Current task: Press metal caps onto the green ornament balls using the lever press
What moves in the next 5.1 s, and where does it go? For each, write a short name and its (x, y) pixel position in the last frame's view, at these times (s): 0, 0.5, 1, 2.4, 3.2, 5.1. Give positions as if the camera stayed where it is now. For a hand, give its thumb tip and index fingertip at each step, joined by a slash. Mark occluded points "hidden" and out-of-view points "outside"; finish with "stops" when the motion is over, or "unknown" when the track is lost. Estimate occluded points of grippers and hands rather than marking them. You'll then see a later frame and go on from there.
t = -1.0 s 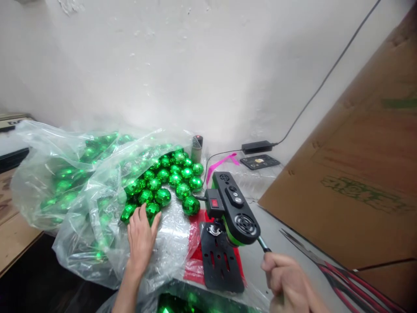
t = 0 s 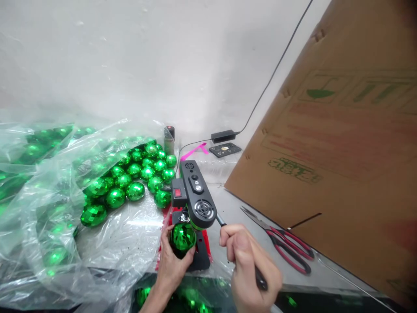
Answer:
green faceted ornament ball: (183, 237) (189, 240) (190, 240) (192, 241) (192, 241) hidden
press lever with black grip: (241, 252) (240, 253) (241, 250) (236, 256) (236, 259) (234, 252)
left hand: (188, 244)/(171, 225) (193, 250)/(177, 225) (193, 250)/(179, 224) (196, 252)/(182, 226) (196, 251)/(181, 226) unknown
right hand: (236, 233)/(230, 266) (236, 235)/(226, 263) (237, 229)/(226, 260) (236, 250)/(225, 275) (232, 254)/(221, 273) (233, 238)/(226, 269)

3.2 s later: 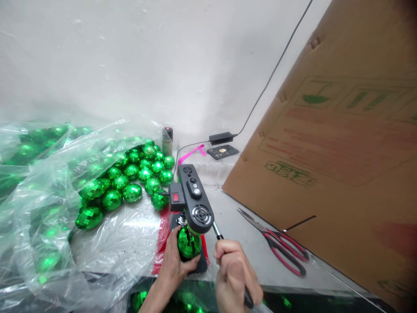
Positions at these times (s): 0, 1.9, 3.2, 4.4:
green faceted ornament ball: (153, 186) (153, 186) (183, 241) (190, 243)
right hand: (229, 258)/(218, 278) (230, 243)/(223, 274) (235, 237)/(229, 271) (235, 250)/(221, 280)

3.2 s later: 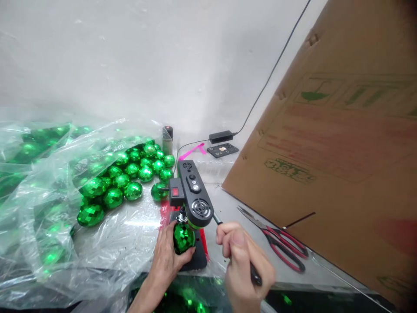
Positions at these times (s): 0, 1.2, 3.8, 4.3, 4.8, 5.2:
green faceted ornament ball: (160, 192) (160, 192) (160, 192) (159, 193) (163, 234) (183, 238)
left hand: (187, 247)/(178, 223) (196, 251)/(183, 225) unknown
right hand: (234, 231)/(228, 263) (234, 244)/(221, 273) unknown

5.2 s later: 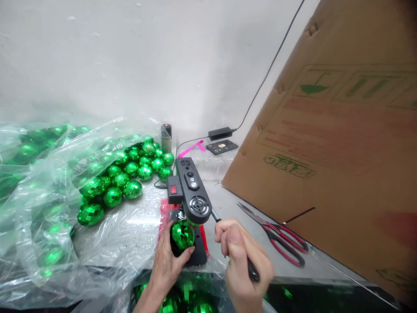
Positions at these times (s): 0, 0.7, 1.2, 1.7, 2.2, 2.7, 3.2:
green faceted ornament ball: (182, 236) (190, 239) stops
press lever with black grip: (235, 245) (236, 246) (231, 252) (231, 253) (230, 252) (229, 252) (223, 254)
left hand: (187, 244)/(173, 220) (194, 247)/(181, 222) stops
right hand: (229, 228)/(219, 255) (232, 229)/(221, 256) (229, 247)/(219, 270) (230, 247)/(217, 268) (230, 248)/(216, 267) (228, 247)/(215, 268) (227, 255)/(212, 272)

